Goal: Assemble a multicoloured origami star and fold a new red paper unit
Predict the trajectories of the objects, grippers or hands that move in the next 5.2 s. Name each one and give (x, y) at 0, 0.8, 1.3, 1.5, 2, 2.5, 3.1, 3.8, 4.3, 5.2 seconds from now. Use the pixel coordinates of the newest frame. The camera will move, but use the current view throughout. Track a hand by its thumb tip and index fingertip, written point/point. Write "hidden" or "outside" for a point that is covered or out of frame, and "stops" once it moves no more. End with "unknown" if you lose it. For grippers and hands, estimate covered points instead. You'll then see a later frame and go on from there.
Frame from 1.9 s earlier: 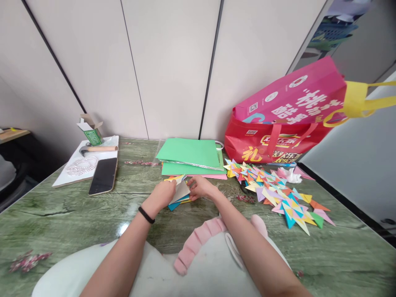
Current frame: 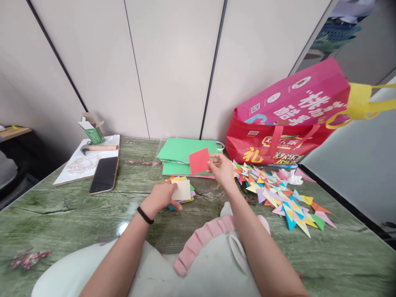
red paper square: (200, 161) (187, 173) (197, 173) (192, 175) (188, 178) (193, 176) (192, 178) stops
left hand: (180, 208)/(176, 190) (184, 175)/(183, 173) (171, 164)/(174, 168) (183, 169)/(187, 169) (185, 176)/(187, 172) (190, 175)/(193, 170) (193, 178)/(191, 171) stops
right hand: (209, 164)/(209, 158) (198, 177)/(195, 173) (208, 178)/(204, 173) (203, 179)/(200, 175) (195, 186)/(192, 179) (198, 177)/(203, 173) (197, 179)/(197, 172) stops

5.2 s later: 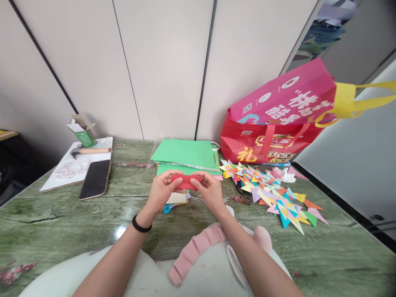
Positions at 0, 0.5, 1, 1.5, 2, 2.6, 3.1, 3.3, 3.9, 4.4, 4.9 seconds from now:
red paper square: (185, 181) (185, 181) (185, 181) (185, 185) (185, 182) (186, 184) (186, 183) (187, 183) (187, 184) (185, 189) (189, 185)
left hand: (185, 178)/(183, 174) (186, 179)/(184, 174) (185, 179)/(184, 174) (187, 182)/(186, 177) (191, 188)/(189, 181) (193, 190)/(191, 183) (191, 187)/(193, 184) (193, 187)/(192, 185) (189, 187)/(187, 170) (186, 183)/(188, 183) (185, 182)/(187, 180)
right hand: (192, 180)/(192, 175) (192, 179)/(193, 175) (192, 180)/(193, 176) (191, 180)/(189, 181) (194, 179)/(192, 182) (195, 178)/(193, 182) (195, 178)/(193, 182) (195, 178)/(193, 182) (194, 180)/(191, 183) (189, 184)/(189, 181) (185, 192)/(187, 186)

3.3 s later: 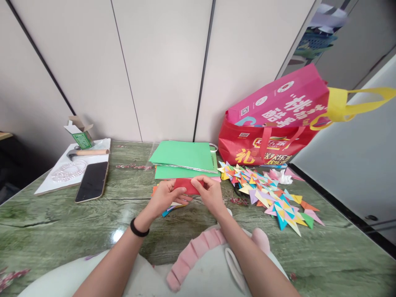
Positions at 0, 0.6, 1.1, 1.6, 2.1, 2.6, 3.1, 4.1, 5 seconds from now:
left hand: (191, 189)/(190, 187) (187, 189)/(185, 172) (184, 186)/(186, 185) (183, 184)/(185, 182) (185, 185)/(185, 182) (181, 182)/(181, 180) (180, 180)/(180, 179) (183, 182)/(182, 177) (190, 192)/(189, 185)
right hand: (193, 180)/(192, 184) (192, 182)/(190, 186) (187, 187)/(187, 184) (183, 195)/(185, 188) (182, 196)/(187, 190) (185, 192)/(186, 184) (188, 189)/(188, 183) (190, 183)/(191, 181) (189, 184)/(193, 176)

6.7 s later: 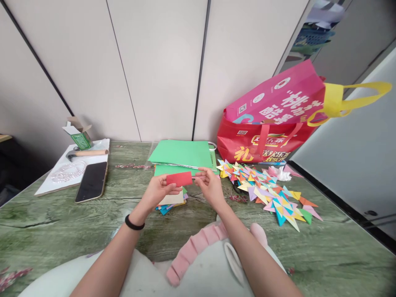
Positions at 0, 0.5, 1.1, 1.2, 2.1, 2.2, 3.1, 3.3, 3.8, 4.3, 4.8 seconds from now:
red paper square: (179, 179) (180, 187) (182, 182) (182, 181) (177, 182) (177, 183) (175, 177) (176, 178) (176, 179) (177, 177) (167, 170)
black-handled scissors: (236, 187) (236, 187) (236, 187) (236, 187) hidden hidden (198, 186) (200, 183) (175, 199) (170, 202) (196, 180)
left hand: (182, 185)/(180, 180) (180, 184)/(178, 187) (178, 177)/(178, 173) (178, 176)/(178, 173) (178, 180)/(175, 180) (179, 181)/(177, 181) (175, 175)/(174, 178) (176, 176)/(176, 176) (175, 177)/(174, 177) (175, 175)/(174, 175) (166, 170)/(164, 170)
right hand: (196, 177)/(198, 169) (188, 187)/(184, 186) (189, 183)/(183, 182) (189, 183)/(184, 182) (231, 185)/(230, 183) (229, 184)/(230, 182) (199, 174)/(199, 179) (201, 174)/(204, 179) (184, 190)/(178, 189) (178, 205)/(171, 198) (188, 185)/(193, 179)

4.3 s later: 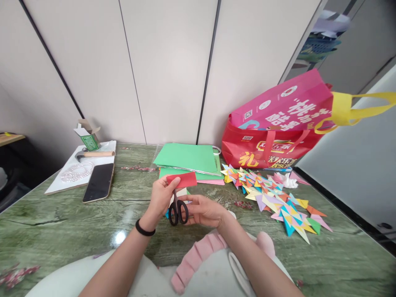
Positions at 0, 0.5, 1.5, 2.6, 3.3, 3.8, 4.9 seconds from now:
red paper square: (183, 181) (173, 173) (186, 182) (178, 174) (178, 176) (178, 175) (181, 179)
black-handled scissors: (176, 205) (202, 184) (209, 184) (195, 192) stops
left hand: (182, 178)/(181, 179) (173, 173)/(171, 173) (187, 186)/(191, 178) (178, 179)/(179, 171) (178, 180)/(179, 171) (180, 181)/(179, 171) (182, 184)/(183, 174)
right hand: (184, 209)/(177, 201) (195, 189)/(199, 183) (199, 184)/(205, 179) (186, 196)/(186, 191) (185, 196)/(186, 194) (186, 196)/(188, 197) (186, 195)/(190, 195)

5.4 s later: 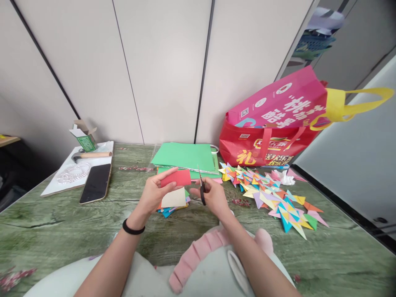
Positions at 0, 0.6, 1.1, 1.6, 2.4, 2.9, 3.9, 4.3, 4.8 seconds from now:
red paper square: (176, 179) (176, 177) (184, 185) (184, 183) (186, 185) (186, 185) (188, 183) (187, 185) (186, 187)
black-handled scissors: (202, 186) (214, 197) (223, 195) stops
left hand: (179, 182)/(177, 167) (177, 179)/(173, 165) (183, 184)/(180, 184) (181, 180)/(178, 175) (183, 185)/(180, 171) (183, 184)/(184, 173) (182, 182)/(185, 168) (188, 188)/(185, 176) (187, 186)/(184, 180)
right hand: (193, 190)/(197, 186) (221, 197)/(215, 193) (190, 188)/(193, 186) (187, 193)/(188, 186) (193, 184)/(192, 182) (192, 187)/(198, 183) (191, 185)/(195, 181) (189, 188)/(192, 182) (189, 188)/(189, 184)

